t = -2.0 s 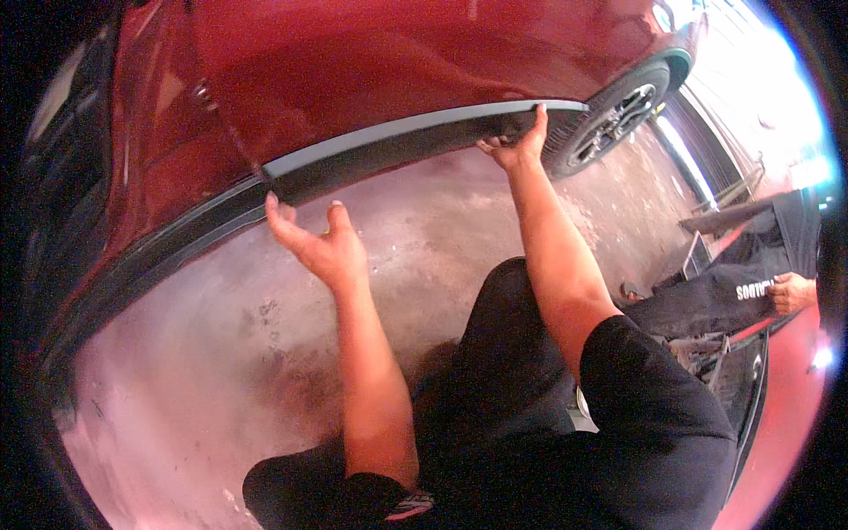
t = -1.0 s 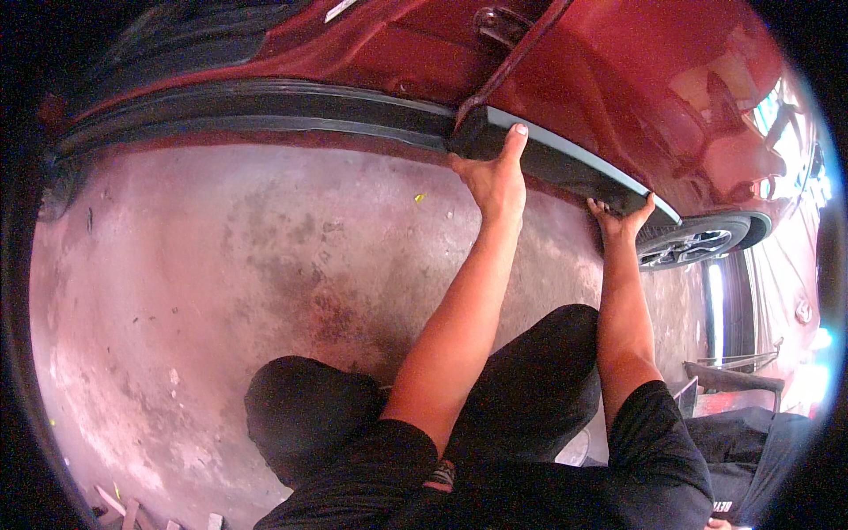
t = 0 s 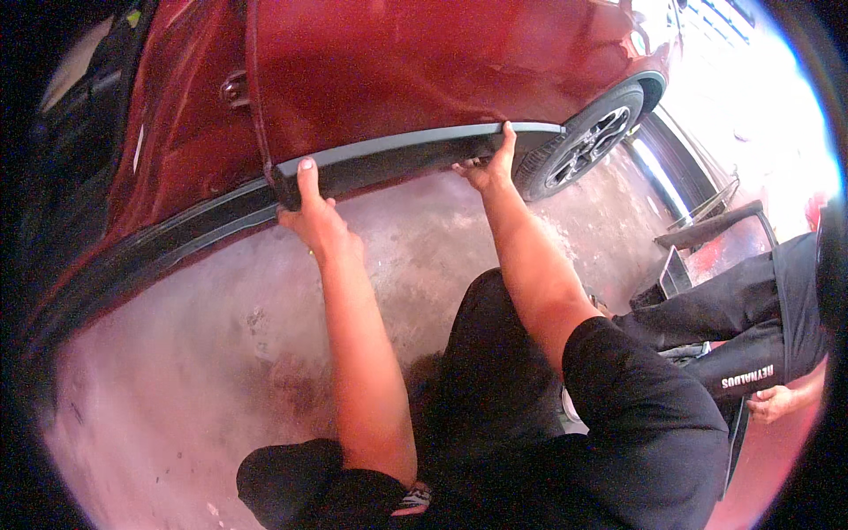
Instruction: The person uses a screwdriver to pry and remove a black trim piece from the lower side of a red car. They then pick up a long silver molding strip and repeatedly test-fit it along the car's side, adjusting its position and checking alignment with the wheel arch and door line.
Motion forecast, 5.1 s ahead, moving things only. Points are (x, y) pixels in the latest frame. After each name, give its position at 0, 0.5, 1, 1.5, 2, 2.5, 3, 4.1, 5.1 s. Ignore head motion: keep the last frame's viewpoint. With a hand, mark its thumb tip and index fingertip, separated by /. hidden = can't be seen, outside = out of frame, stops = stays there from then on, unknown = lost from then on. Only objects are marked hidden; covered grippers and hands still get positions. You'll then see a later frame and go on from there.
left hand: (307, 165)/(285, 195) (350, 201)/(321, 217) (418, 311)/(409, 311) (397, 304)/(393, 308) (400, 314)/(397, 322) (400, 315)/(398, 323) (402, 316)/(401, 324) stops
right hand: (510, 124)/(481, 130) (498, 145)/(478, 161) (319, 297)/(316, 271) (316, 325)/(319, 304) (291, 239)/(312, 230) (313, 224)/(332, 210) (379, 217)/(397, 200) (340, 268)/(358, 204) (332, 264)/(347, 243)

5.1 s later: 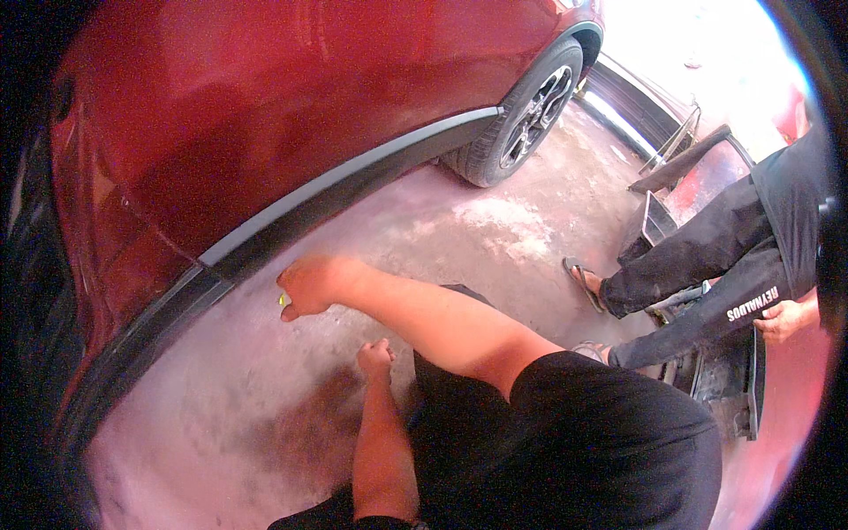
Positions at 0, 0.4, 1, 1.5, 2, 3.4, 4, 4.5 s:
left hand: (387, 343)/(387, 349) (385, 342)/(385, 349) (382, 342)/(382, 351) (389, 336)/(391, 344) (392, 331)/(394, 337) (247, 492)/(245, 513) unknown
right hand: (290, 320)/(300, 293) (291, 358)/(299, 334) (287, 293)/(304, 268) (235, 353)/(226, 328) (248, 279)/(253, 266) (273, 308)/(253, 274) (273, 329)/(260, 291) (265, 311)/(249, 287)

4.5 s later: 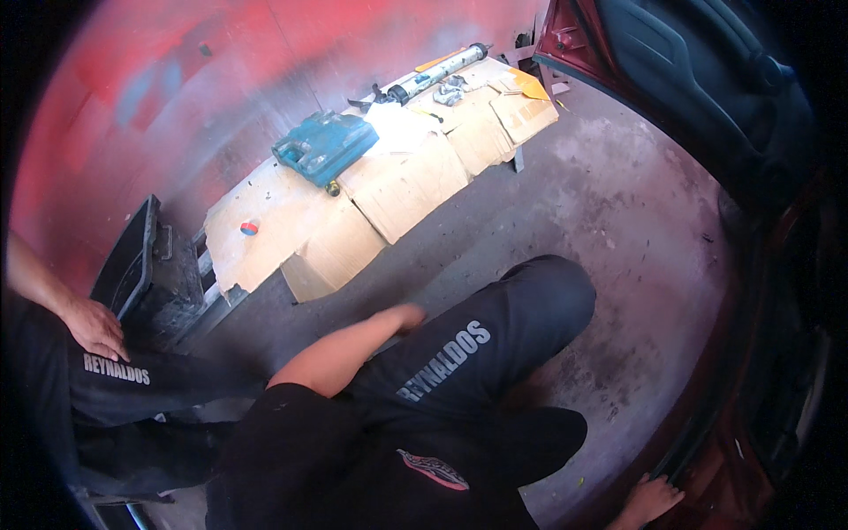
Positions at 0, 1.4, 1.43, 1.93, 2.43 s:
left hand: (431, 330)/(430, 324) (368, 348)/(368, 347) (368, 350)/(367, 349) (453, 296)/(446, 273) (596, 162)/(585, 137)

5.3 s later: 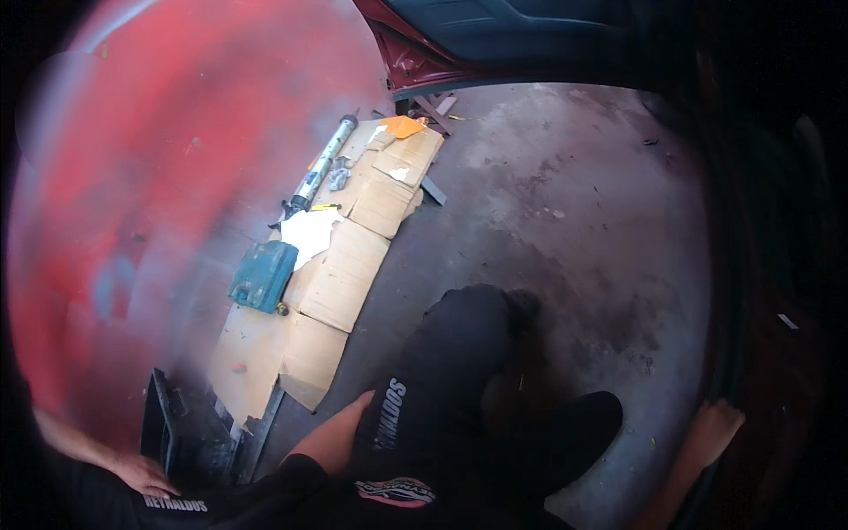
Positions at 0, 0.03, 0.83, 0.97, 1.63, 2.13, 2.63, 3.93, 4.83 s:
left hand: (401, 408)/(397, 401) (402, 408)/(398, 402) (409, 400)/(405, 396) (406, 400)/(403, 396) (410, 400)/(406, 397) (409, 398)/(405, 398) (270, 379)/(263, 373) (256, 345)/(243, 342) (261, 279)/(262, 281)
right hand: (713, 407)/(720, 414) (714, 407)/(722, 415) (714, 406)/(724, 415) (714, 408)/(724, 415) (713, 399)/(723, 406) (712, 401)/(724, 410) (712, 402)/(722, 412) (712, 404)/(716, 412) (706, 425)/(711, 430)

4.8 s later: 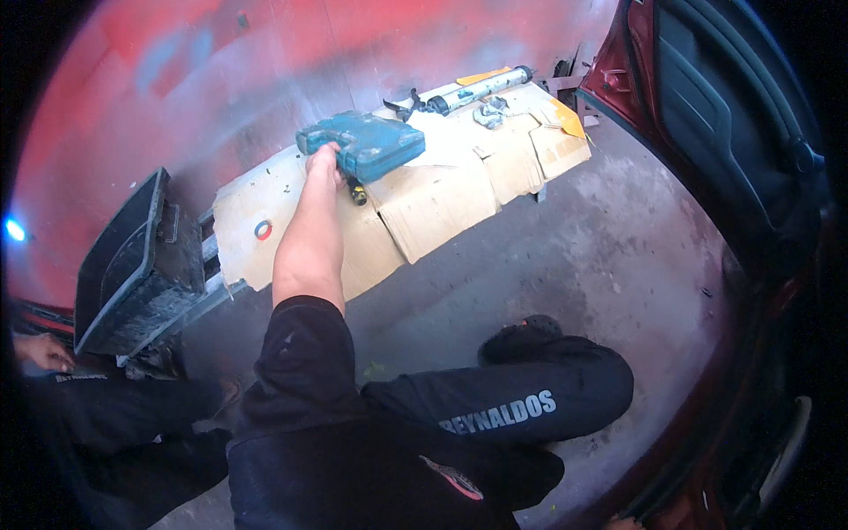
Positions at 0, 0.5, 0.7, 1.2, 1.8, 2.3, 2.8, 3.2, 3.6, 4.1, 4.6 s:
teal plastic tool case: (362, 144) (253, 158) (239, 186) (232, 205) (259, 198) (307, 191) (305, 201) (295, 192) (295, 192) hidden hidden
left hand: (339, 147)/(334, 148) (238, 158)/(237, 163) (225, 181)/(225, 186) (217, 207)/(216, 212) (246, 206)/(246, 204) (268, 183)/(275, 185) (273, 209)/(260, 216) (375, 195)/(375, 164) (591, 323)/(582, 313) (579, 387)/(596, 368) (530, 459)/(541, 453)
right hand: (629, 518)/(628, 523) (626, 513)/(625, 522) (626, 511)/(628, 522) (633, 515)/(630, 521) (633, 508)/(632, 520) (627, 519)/(624, 526) (627, 515)/(631, 520) (622, 518)/(627, 523) outside outside outside

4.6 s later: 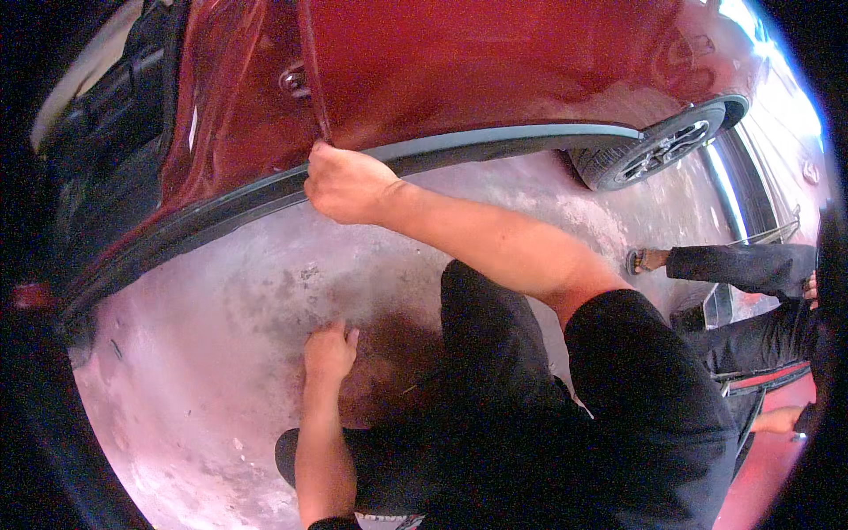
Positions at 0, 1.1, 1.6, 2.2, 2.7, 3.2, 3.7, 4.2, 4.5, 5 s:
left hand: (356, 341)/(341, 336) (377, 302)/(365, 292) (373, 295)/(359, 287) (370, 294)/(356, 287) (376, 287)/(361, 277) (377, 289)/(361, 276) (376, 280)/(360, 264) (335, 208)/(305, 189) (335, 212)/(318, 208) (336, 171)/(316, 181)
right hand: (329, 200)/(333, 188) (339, 238)/(345, 211) (424, 154)/(389, 171) (414, 147)/(375, 150) (402, 144)/(377, 148) (405, 141)/(377, 145) (402, 151)/(384, 159) (547, 166)/(518, 176) (625, 139)/(590, 137) (608, 128)/(581, 128)

